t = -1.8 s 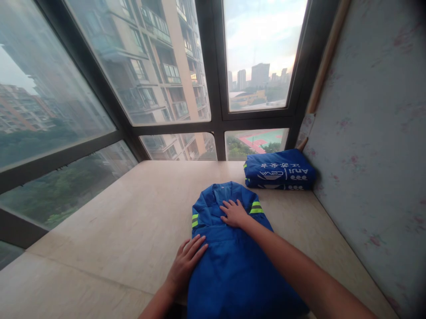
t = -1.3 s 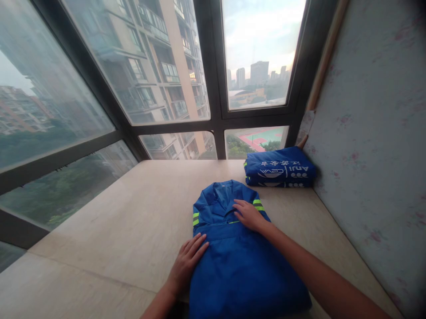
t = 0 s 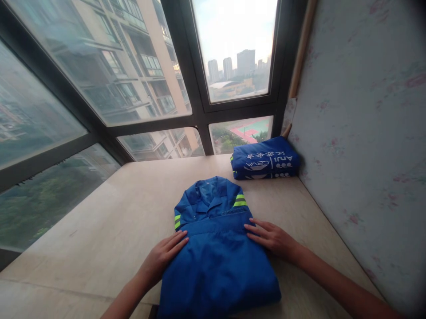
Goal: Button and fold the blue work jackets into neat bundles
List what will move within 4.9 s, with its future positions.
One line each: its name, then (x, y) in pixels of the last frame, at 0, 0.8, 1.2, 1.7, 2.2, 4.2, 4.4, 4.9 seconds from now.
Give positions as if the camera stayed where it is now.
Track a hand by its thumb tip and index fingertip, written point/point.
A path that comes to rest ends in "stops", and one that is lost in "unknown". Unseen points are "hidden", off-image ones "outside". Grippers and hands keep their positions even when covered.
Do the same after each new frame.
blue work jacket with reflective stripes: (216, 243) (208, 225) (207, 204) (208, 211) (208, 211) (251, 241) (257, 240) (259, 153)
left hand: (178, 253)/(189, 241) (174, 233)/(179, 224) (180, 211)/(182, 217) (172, 223)/(167, 215) (198, 212)/(194, 201) (214, 253)/(206, 247) (216, 249)/(208, 241) (225, 158)/(218, 151)
right hand: (260, 240)/(246, 238) (243, 204)/(238, 202) (233, 192)/(235, 187) (238, 196)/(237, 190) (219, 200)/(219, 191) (302, 243)/(301, 237) (311, 242)/(311, 238) (311, 147)/(311, 142)

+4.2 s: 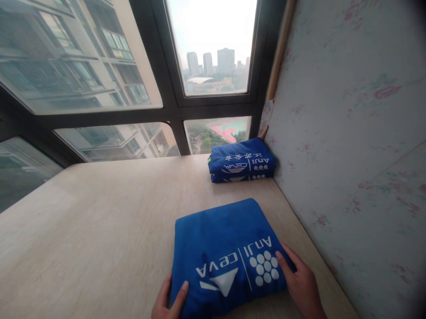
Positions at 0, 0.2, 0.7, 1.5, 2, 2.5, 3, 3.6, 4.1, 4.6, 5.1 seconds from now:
blue work jacket with reflective stripes: (228, 255) (234, 254) (237, 157) (238, 152) (242, 155) stops
left hand: (184, 280)/(176, 270) (186, 275)/(178, 263) (199, 165)/(191, 155) (214, 163)/(214, 159) (194, 222)/(192, 210) (200, 237)/(196, 220) (201, 239)/(195, 221) stops
right hand: (278, 252)/(277, 243) (287, 250)/(286, 243) (288, 153)/(288, 147) (263, 158)/(260, 152) (245, 208)/(245, 197) (202, 250)/(201, 231) (201, 255)/(202, 231) unknown

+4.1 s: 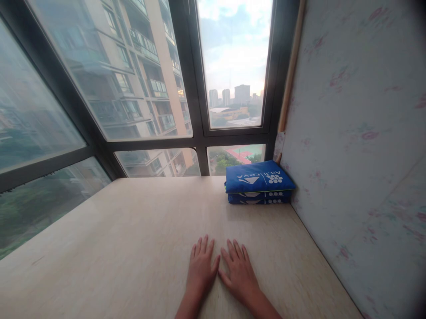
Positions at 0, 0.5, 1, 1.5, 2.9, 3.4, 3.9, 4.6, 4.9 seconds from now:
left hand: (217, 256)/(214, 240) (216, 257)/(214, 241) (217, 257)/(214, 241) (212, 260)/(214, 247) (209, 273)/(214, 259) stops

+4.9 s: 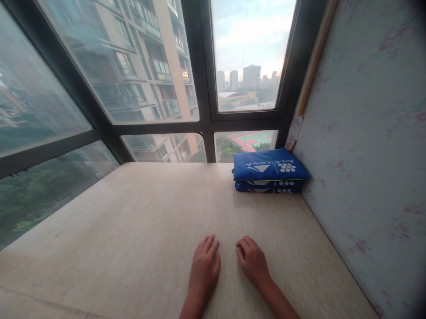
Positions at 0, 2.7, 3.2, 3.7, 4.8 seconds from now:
blue work jacket with reflective stripes: (270, 166) (211, 247) (205, 256) (201, 236) (200, 247)
left hand: (215, 254)/(220, 241) (172, 292)/(189, 275) (177, 286)/(174, 264) unknown
right hand: (242, 248)/(238, 250) (229, 221)/(232, 208) (239, 258)/(235, 243) (217, 165)/(215, 158) (268, 231)/(266, 224)

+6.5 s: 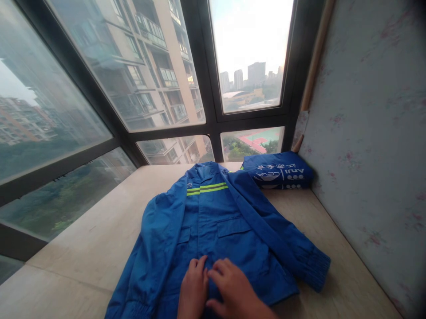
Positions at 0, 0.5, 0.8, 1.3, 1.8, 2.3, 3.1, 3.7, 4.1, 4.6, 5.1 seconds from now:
left hand: (204, 270)/(207, 258) (205, 277)/(205, 276) (212, 277)/(209, 267) (202, 256)/(205, 247) (203, 254)/(203, 248) (205, 252)/(210, 256) (207, 252)/(213, 254) (196, 254)/(201, 250) (192, 253)/(197, 243) (201, 232)/(204, 227) (205, 232)/(209, 231)
right hand: (215, 295)/(208, 270) (224, 266)/(215, 257) (232, 248)/(225, 245) (210, 255)/(206, 250) (211, 250)/(207, 250) (212, 246)/(209, 247) (213, 243)/(210, 242) (219, 236)/(217, 237) (223, 228)/(219, 220) (208, 232)/(207, 233) (211, 221)/(211, 224)

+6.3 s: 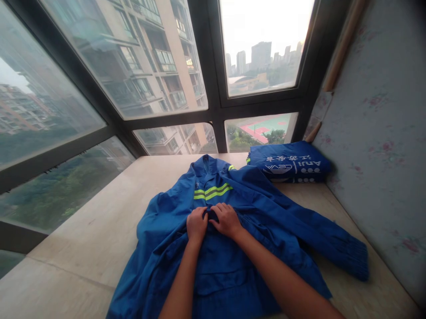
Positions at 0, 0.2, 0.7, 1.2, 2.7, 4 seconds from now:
blue work jacket with reflective stripes: (216, 232) (216, 233) (214, 237) (216, 238) (216, 240) (215, 246)
left hand: (206, 214)/(208, 208) (205, 212)/(208, 208) (209, 216)/(213, 216) (210, 217)/(213, 217) (209, 218)/(211, 215) (205, 218)/(209, 213)

